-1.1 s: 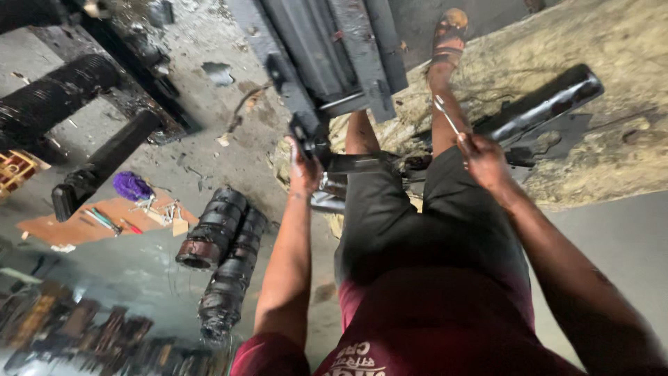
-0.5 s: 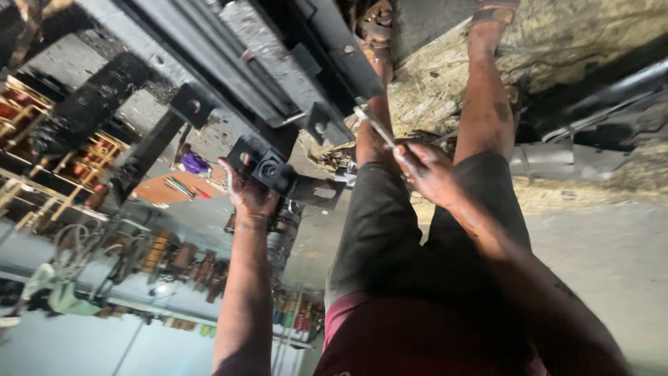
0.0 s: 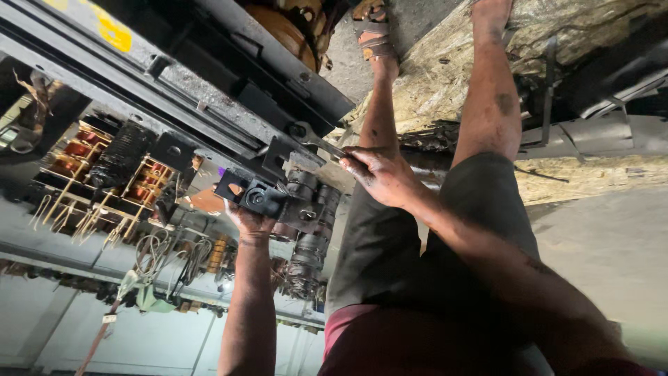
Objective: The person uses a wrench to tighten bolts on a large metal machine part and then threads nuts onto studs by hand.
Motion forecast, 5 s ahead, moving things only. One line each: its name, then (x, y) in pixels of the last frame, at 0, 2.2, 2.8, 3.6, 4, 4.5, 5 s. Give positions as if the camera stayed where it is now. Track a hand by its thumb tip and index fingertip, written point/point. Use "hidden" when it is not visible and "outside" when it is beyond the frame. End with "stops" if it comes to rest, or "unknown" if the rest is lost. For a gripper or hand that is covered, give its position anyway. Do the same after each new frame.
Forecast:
silver open-end wrench: (336, 151) hidden (348, 171) (336, 161) (339, 154) (342, 168) (338, 111)
dark hex nut: (299, 131) hidden (305, 144) (297, 132) (296, 130) (298, 137) (303, 140)
left hand: (225, 190)/(247, 172) (233, 189)/(260, 179) (231, 184)/(248, 174) (205, 174)/(245, 162) stops
right hand: (344, 163)/(344, 151) (373, 6)/(391, 2) (369, 171)/(366, 188) (348, 165)/(353, 186) (350, 161)/(355, 156) (348, 183)/(352, 169) (367, 122)/(354, 73)

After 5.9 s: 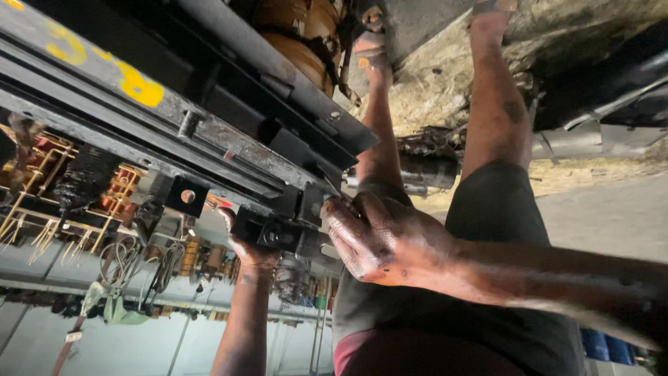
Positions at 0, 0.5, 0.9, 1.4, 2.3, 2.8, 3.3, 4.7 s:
silver open-end wrench: (334, 188) (344, 182) (341, 186) (379, 196) (368, 198) (371, 183) (361, 155) (390, 168)
left hand: (217, 210)/(262, 187) (219, 209)/(254, 186) (212, 210)/(256, 192) (216, 220)/(254, 197) (221, 209)/(256, 185) (220, 210)/(256, 186) (219, 214)/(253, 189) (220, 212)/(259, 184)
right hand: (343, 224)/(343, 203) (356, 201)/(365, 170) (356, 192)/(366, 170) (404, 213)/(403, 195) (384, 219)/(380, 191) (383, 198)/(380, 178) (377, 143)/(394, 134) (409, 152)/(429, 141)

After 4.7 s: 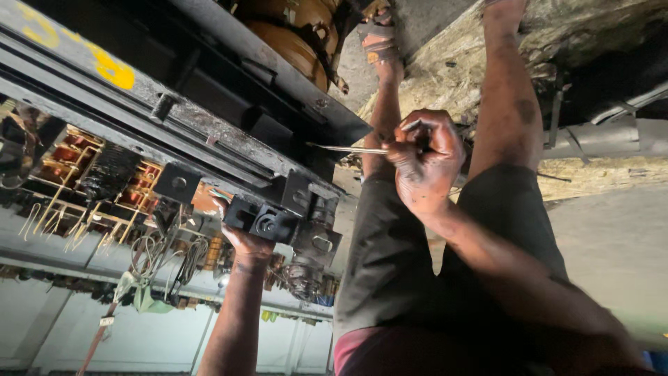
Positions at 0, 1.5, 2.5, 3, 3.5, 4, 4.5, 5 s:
silver open-end wrench: (365, 150) (352, 194) (307, 130) (355, 209) (380, 179) (363, 179) (360, 130) (360, 160)
left hand: (211, 198)/(252, 172) (211, 199)/(252, 178) (207, 197)/(248, 185) (207, 196)/(251, 174) (213, 211)/(250, 179) (212, 200)/(250, 179) (213, 201)/(251, 186) (209, 202)/(249, 181)
right hand: (383, 133)/(407, 121) (366, 209)/(359, 197) (314, 74)/(322, 77) (382, 232)/(372, 214) (407, 199)/(400, 178) (386, 198)/(382, 177) (390, 127)/(379, 115) (318, 120)/(311, 129)

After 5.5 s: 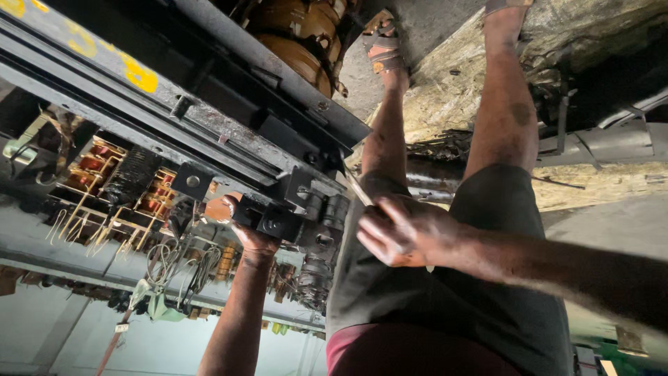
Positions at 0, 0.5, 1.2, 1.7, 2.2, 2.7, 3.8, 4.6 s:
silver open-end wrench: (359, 192) (374, 179) (364, 193) (360, 195) (363, 184) (361, 199) (345, 133) (336, 125)
right hand: (373, 229)/(369, 220) (391, 188)/(384, 194) (379, 194)/(377, 204) (377, 196)/(363, 199) (387, 192)/(380, 195) (380, 207)/(377, 208) (390, 121)/(364, 113) (350, 110)/(359, 97)

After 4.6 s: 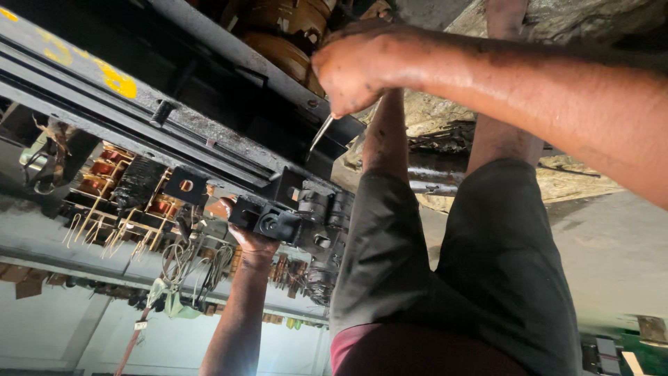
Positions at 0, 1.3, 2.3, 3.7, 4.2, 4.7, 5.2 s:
silver open-end wrench: (326, 123) (340, 133) (361, 163) (351, 184) (353, 143) (364, 150) (377, 157)
left hand: (222, 201)/(258, 182) (219, 208)/(253, 183) (218, 202)/(254, 193) (222, 204)/(258, 185) (221, 199)/(251, 195) (220, 202)/(258, 180) (220, 199)/(257, 181)
right hand: (339, 107)/(348, 92) (376, 137)/(361, 101) (391, 172)/(386, 156) (359, 198)/(371, 183) (375, 149)/(371, 129) (336, 125)/(325, 127) (397, 169)/(403, 157)

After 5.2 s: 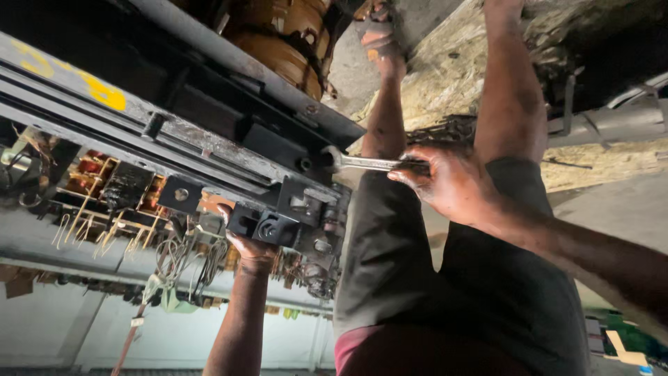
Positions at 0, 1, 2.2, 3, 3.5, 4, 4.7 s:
silver open-end wrench: (376, 164) (355, 189) (356, 166) (343, 193) (354, 141) (329, 85) (381, 152)
dark hex nut: (305, 164) (308, 165) (308, 163) (308, 163) (309, 163) (320, 157) (336, 150)
right hand: (397, 176)/(402, 163) (370, 201)/(367, 190) (373, 179)/(374, 170) (360, 227)/(354, 205) (389, 121)/(375, 100) (374, 45)/(341, 22) (399, 159)/(395, 144)

